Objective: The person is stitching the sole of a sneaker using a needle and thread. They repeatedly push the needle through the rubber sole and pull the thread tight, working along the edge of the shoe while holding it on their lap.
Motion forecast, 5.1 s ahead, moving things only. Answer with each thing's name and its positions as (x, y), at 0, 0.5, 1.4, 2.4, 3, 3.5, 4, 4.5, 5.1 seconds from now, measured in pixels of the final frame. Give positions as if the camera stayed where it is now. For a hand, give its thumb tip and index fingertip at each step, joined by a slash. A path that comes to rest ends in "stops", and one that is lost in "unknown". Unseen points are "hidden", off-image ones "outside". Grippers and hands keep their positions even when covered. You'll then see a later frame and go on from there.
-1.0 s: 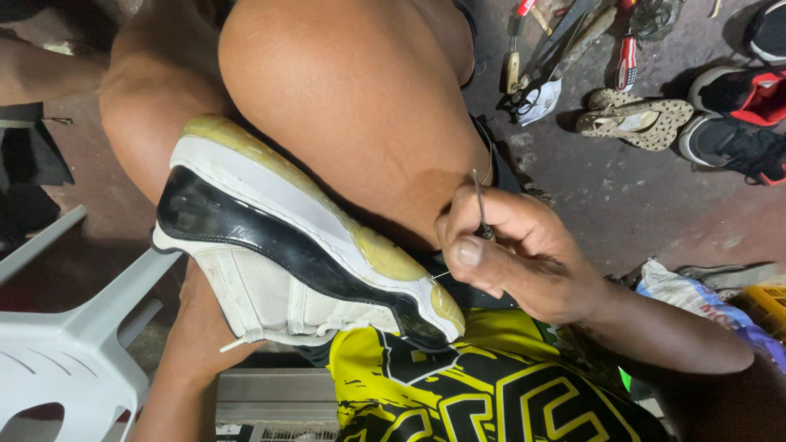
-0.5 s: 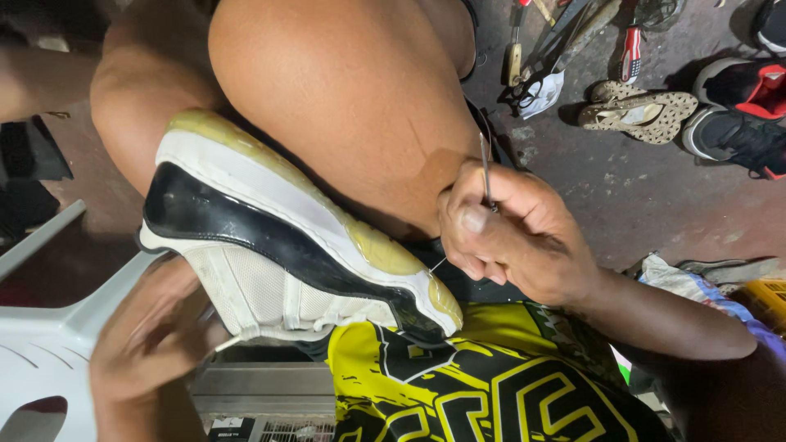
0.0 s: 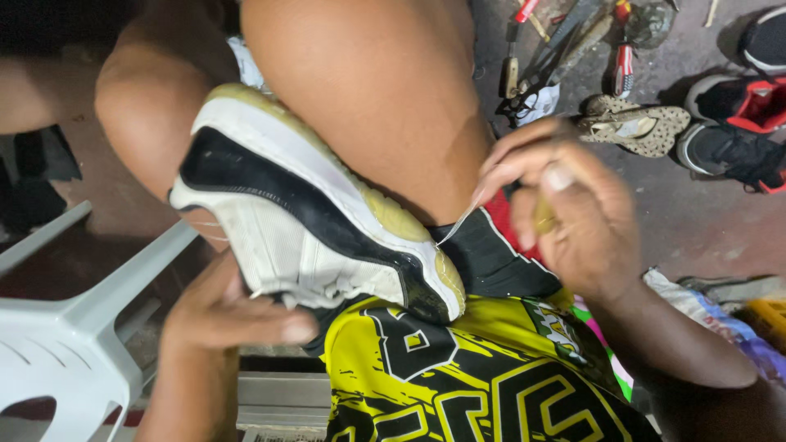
brass-handled stitching awl: (544, 211) (481, 273) (475, 274) (500, 268) (435, 271) (472, 260) (488, 236) (480, 248) (480, 248)
thin white thread: (454, 228) (470, 231) (466, 227) (473, 218) (476, 207) (487, 192) (445, 247) (272, 276) (225, 302)
left hand: (300, 328)/(311, 238) (303, 328)/(298, 235) (314, 337)/(323, 259) (378, 311)/(374, 271) (401, 299)/(392, 262) (362, 332)/(371, 289) (221, 295)/(227, 261) (242, 286)/(221, 247) (174, 305)/(193, 306)
right hand: (550, 172)/(497, 179) (485, 281)/(448, 261) (482, 285)/(435, 260) (480, 269)/(450, 255) (446, 273)/(444, 263) (462, 271)/(441, 260) (473, 250)/(450, 235) (339, 381)/(287, 343) (340, 360)/(327, 338)

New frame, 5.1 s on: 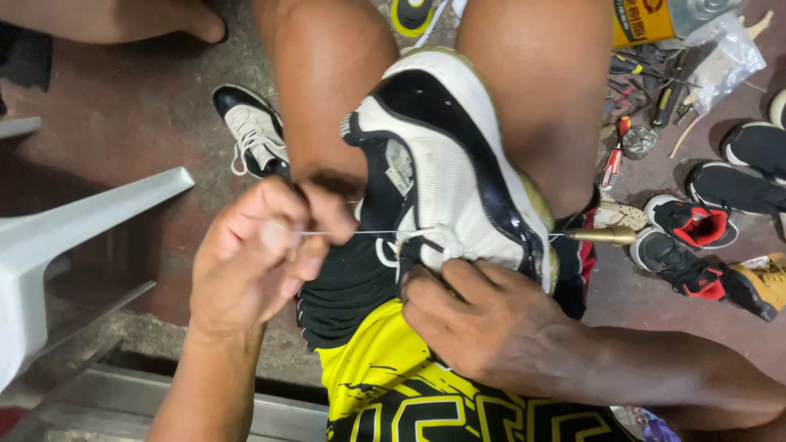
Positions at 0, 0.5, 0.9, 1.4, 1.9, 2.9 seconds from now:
white and black sneaker with yellowed sole: (452, 172) (419, 177) (411, 190) (382, 196) (378, 202) (402, 193)
brass-handled stitching awl: (598, 235) (598, 235) (586, 234) (539, 240) (538, 240) (626, 212)
thin white thread: (350, 232) (539, 225) (518, 243) (503, 246) (501, 245) (536, 226)
left hand: (299, 220)/(310, 228) (391, 224)/(399, 203) (394, 237)/(405, 178) (364, 257)/(373, 213) (365, 260)/(372, 209) (332, 215)/(334, 194)
right hand: (429, 324)/(420, 300) (450, 345)/(439, 317) (572, 246)/(560, 229) (548, 255)/(534, 238) (549, 256)/(546, 230) (575, 221)/(631, 221)

